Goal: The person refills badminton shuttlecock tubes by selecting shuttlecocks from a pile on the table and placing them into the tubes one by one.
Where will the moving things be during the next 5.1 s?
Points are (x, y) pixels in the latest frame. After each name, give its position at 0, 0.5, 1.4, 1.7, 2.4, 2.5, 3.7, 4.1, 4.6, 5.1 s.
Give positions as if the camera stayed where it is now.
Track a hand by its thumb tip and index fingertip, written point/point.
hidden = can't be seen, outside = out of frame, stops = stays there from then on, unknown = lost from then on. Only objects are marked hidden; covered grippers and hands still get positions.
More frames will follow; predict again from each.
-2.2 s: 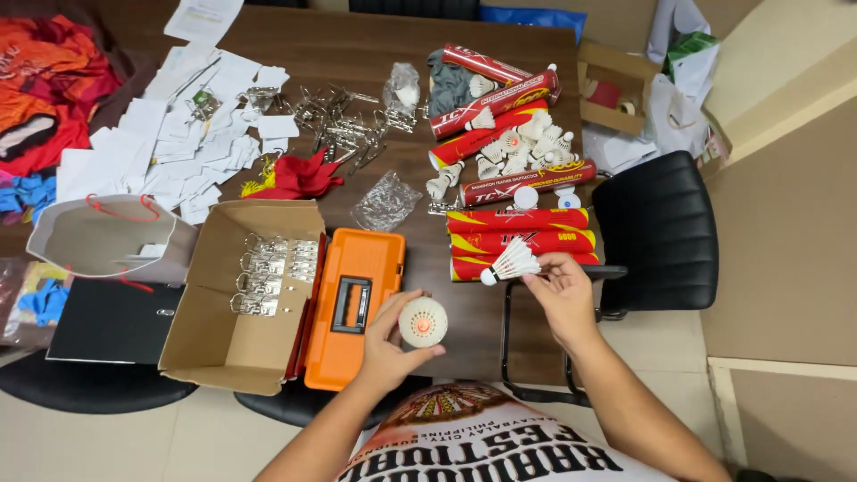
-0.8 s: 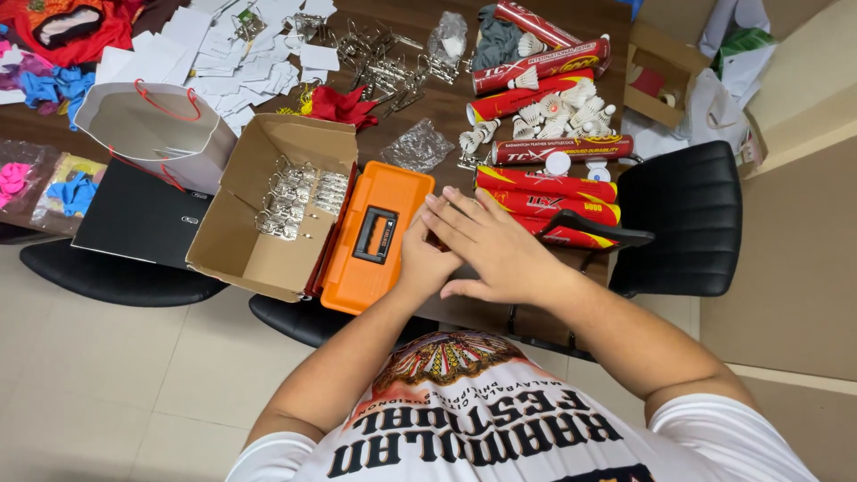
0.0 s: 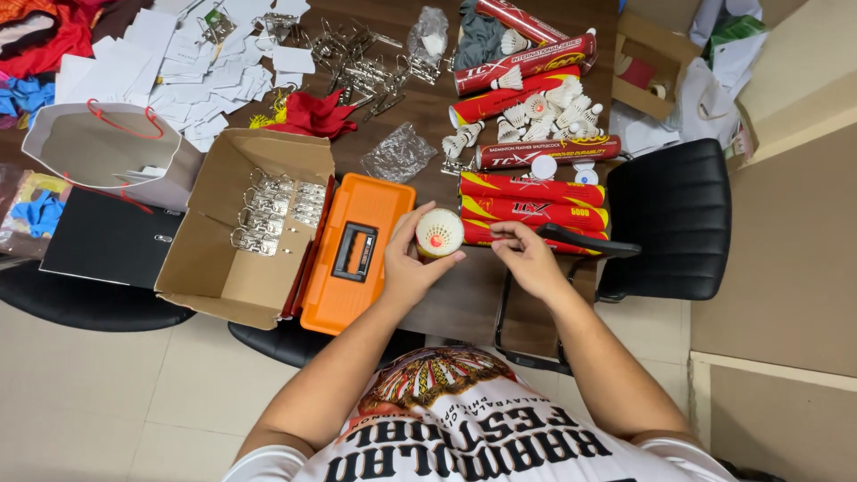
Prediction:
red and yellow shuttlecock tube: (438, 237) (436, 200) (420, 203) (421, 214) (442, 241) (441, 242) (444, 241) (441, 243) (431, 224) (422, 197)
white feather shuttlecock: (439, 232) (437, 198) (422, 201) (423, 212) (444, 236) (443, 236) hidden hidden hidden hidden
white feather shuttlecock: (454, 146) (454, 146) (447, 143) (460, 128) (496, 181) (483, 199) (446, 234) (441, 239) (431, 221) (422, 197)
left hand: (461, 256)/(434, 204) (458, 220)/(434, 173) (441, 221)/(420, 177) (442, 234)/(420, 186) (464, 263)/(441, 207) (466, 261)/(441, 205) (469, 260)/(440, 203) (467, 267)/(435, 204) (457, 248)/(426, 189) (442, 217)/(417, 170)
right hand: (494, 246)/(493, 230) (470, 177)/(474, 162) (440, 139)/(453, 142) (471, 146)/(472, 128) (528, 194)/(527, 182) (518, 210)/(518, 198) (481, 254)/(486, 180) (479, 228)/(484, 191) (469, 198)/(473, 179) (459, 152)/(466, 141)

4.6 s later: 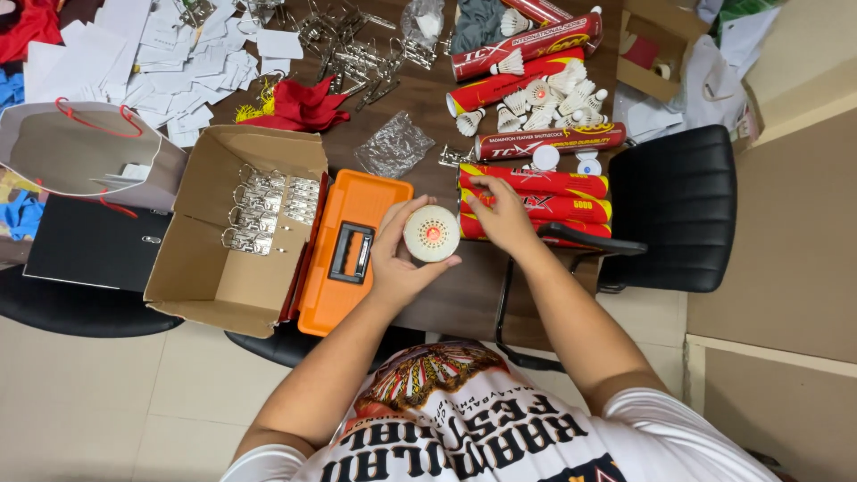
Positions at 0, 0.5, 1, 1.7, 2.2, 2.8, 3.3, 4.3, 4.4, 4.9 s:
red and yellow shuttlecock tube: (431, 236) (421, 203) (407, 208) (403, 232) (420, 255) (419, 259) (432, 270) (425, 230) (429, 228) (429, 217)
white feather shuttlecock: (431, 233) (420, 201) (409, 207) (405, 226) hidden hidden hidden hidden hidden hidden
white feather shuttlecock: (470, 122) (470, 122) (465, 125) (442, 175) (422, 246) (421, 253) (433, 268) (426, 226) (432, 223) (431, 212)
left hand: (459, 260)/(425, 199) (442, 224)/(415, 174) (430, 228)/(404, 180) (430, 246)/(396, 197) (447, 274)/(416, 223) (450, 279)/(416, 220) (458, 292)/(424, 233) (451, 254)/(422, 198) (454, 252)/(427, 196) (452, 240)/(429, 187)
right hand: (469, 200)/(474, 180) (457, 147)/(464, 135) (478, 138)/(475, 127) (477, 182)/(476, 175) (432, 298)/(443, 226) (416, 301)/(419, 235) (445, 303)/(456, 218) (458, 256)/(451, 208) (457, 258)/(450, 215) (458, 216)/(457, 185)

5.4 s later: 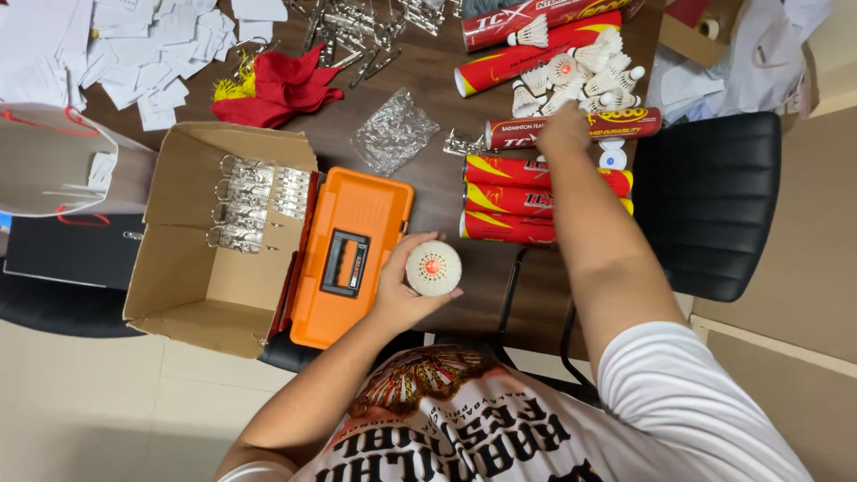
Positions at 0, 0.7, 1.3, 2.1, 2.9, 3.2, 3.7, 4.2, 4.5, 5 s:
red and yellow shuttlecock tube: (433, 269) (430, 281) (432, 287) (439, 317) (450, 321) (440, 342) (446, 344) (456, 325) stops
white feather shuttlecock: (433, 268) (431, 279) (435, 278) hidden (462, 311) (482, 329) (490, 338) hidden hidden hidden
white round tube lid: (547, 154) (524, 149) (456, 296) (443, 345) (527, 377) (518, 407) (525, 411) (478, 400) (470, 394) (456, 396)
left hand: (458, 293)/(435, 237) (456, 308)/(431, 250) (466, 309)/(433, 251) (465, 334)/(441, 283) (480, 343)/(451, 288) (489, 360)/(472, 306) (486, 367)/(483, 314) (476, 346)/(466, 291) stops
right hand: (547, 132)/(571, 108) (526, 157)/(534, 147) (478, 304)/(471, 288) (456, 343)/(455, 331) (496, 366)/(508, 330) (513, 420)/(466, 350) (537, 430)/(476, 356) (457, 381)/(448, 307) (447, 380)/(423, 313) (431, 389)/(413, 310)

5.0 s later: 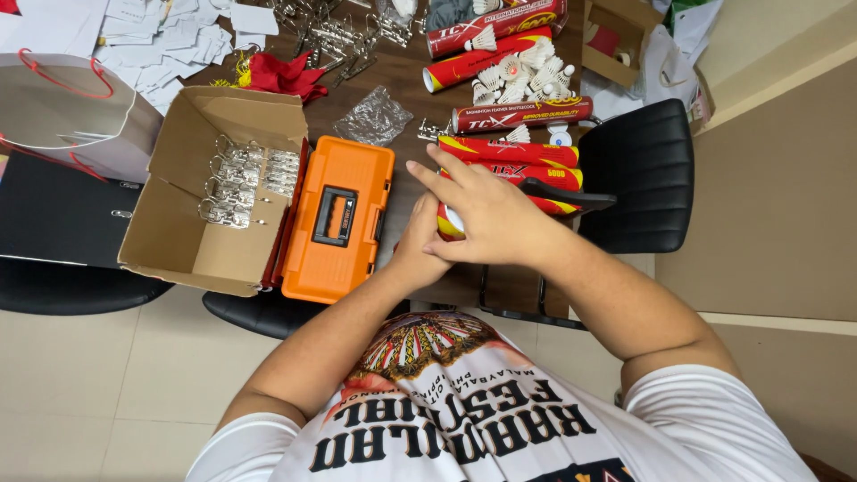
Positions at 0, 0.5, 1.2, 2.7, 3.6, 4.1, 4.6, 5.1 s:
red and yellow shuttlecock tube: (447, 224) (447, 213) (406, 208) (539, 233) (539, 208) (541, 216) (475, 214) (475, 214)
white round tube lid: (455, 218) (460, 210) (347, 188) hidden hidden hidden hidden hidden
left hand: (467, 236)/(452, 186) (461, 245)/(451, 188) (404, 205)/(322, 158) (467, 221)/(450, 214) (467, 210)/(460, 194) (461, 226)/(441, 223) (487, 303)/(490, 310) (494, 304)/(494, 309)
right hand: (432, 248)/(413, 162) (427, 231)/(427, 134) (483, 197)/(482, 189) (607, 236)/(607, 233) (593, 223)/(596, 214) (597, 234)/(609, 234) (546, 311)/(548, 313) (555, 309)/(557, 308)

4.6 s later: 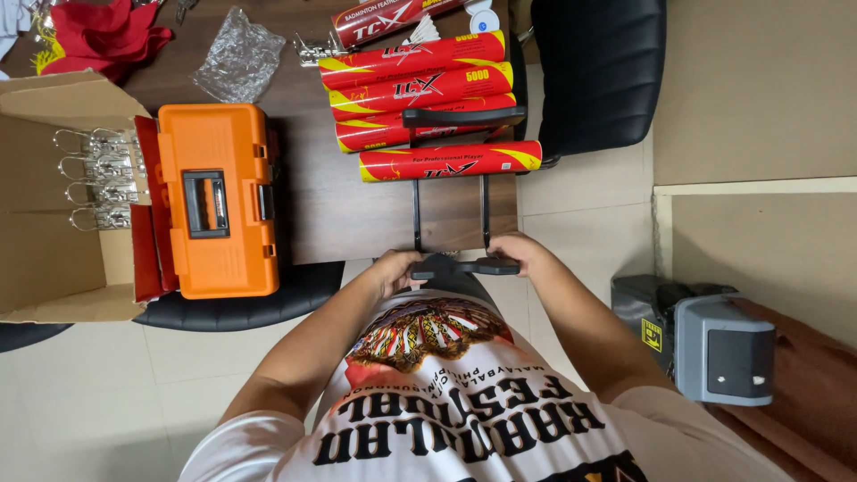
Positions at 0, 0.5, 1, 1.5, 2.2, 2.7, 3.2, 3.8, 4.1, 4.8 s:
black metal rack: (455, 205) (458, 203) (453, 209) (428, 214) (363, 227) (355, 221) (354, 211) stops
left hand: (421, 255)/(427, 260) (429, 254)/(433, 258) (427, 255)/(428, 264) (405, 264)/(409, 267) (354, 270)/(360, 273) (345, 256)/(354, 268) (376, 291)/(379, 284) (465, 255)/(464, 238) (460, 243)/(460, 227) (466, 205)/(463, 193)
right hand: (488, 247)/(489, 249) (494, 245)/(494, 245) (488, 242)/(492, 245) (469, 254)/(469, 241) (425, 258)/(424, 258) (424, 243)/(421, 243) (502, 242)/(499, 233) (525, 210)/(515, 200) (500, 168)/(494, 160) (497, 119)/(496, 124)

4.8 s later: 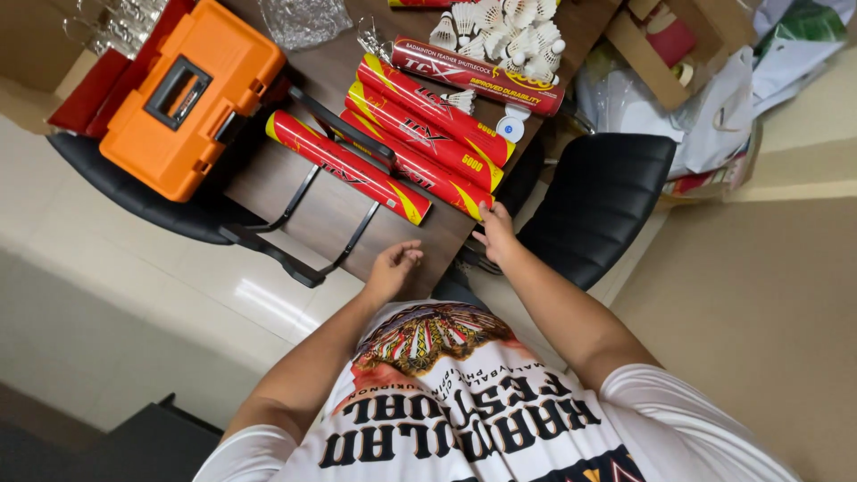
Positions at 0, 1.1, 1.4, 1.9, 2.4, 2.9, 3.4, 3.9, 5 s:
red and yellow shuttlecock tube: (418, 166) (505, 204) (430, 239) (392, 272) (420, 228) (428, 203) (435, 189) (425, 194) (447, 201)
white feather shuttlecock: (461, 100) (461, 100) (461, 100) (461, 100) (461, 100) (465, 96) (470, 155) (460, 171) (455, 203)
left hand: (414, 254)/(419, 242) (424, 232)/(415, 196) (429, 206)/(421, 165) (420, 282)/(389, 215) (422, 273)/(407, 216) (436, 245)/(411, 188) (441, 225)/(417, 166) (431, 231)/(410, 167) (456, 240)/(434, 180)
right hand: (481, 202)/(479, 204) (584, 252)/(682, 148) (397, 386)/(524, 287) (388, 326)/(411, 228) (456, 135)/(456, 118) (465, 114)/(467, 100) (501, 187)/(499, 174) (439, 244)/(467, 153) (510, 123)/(516, 96)

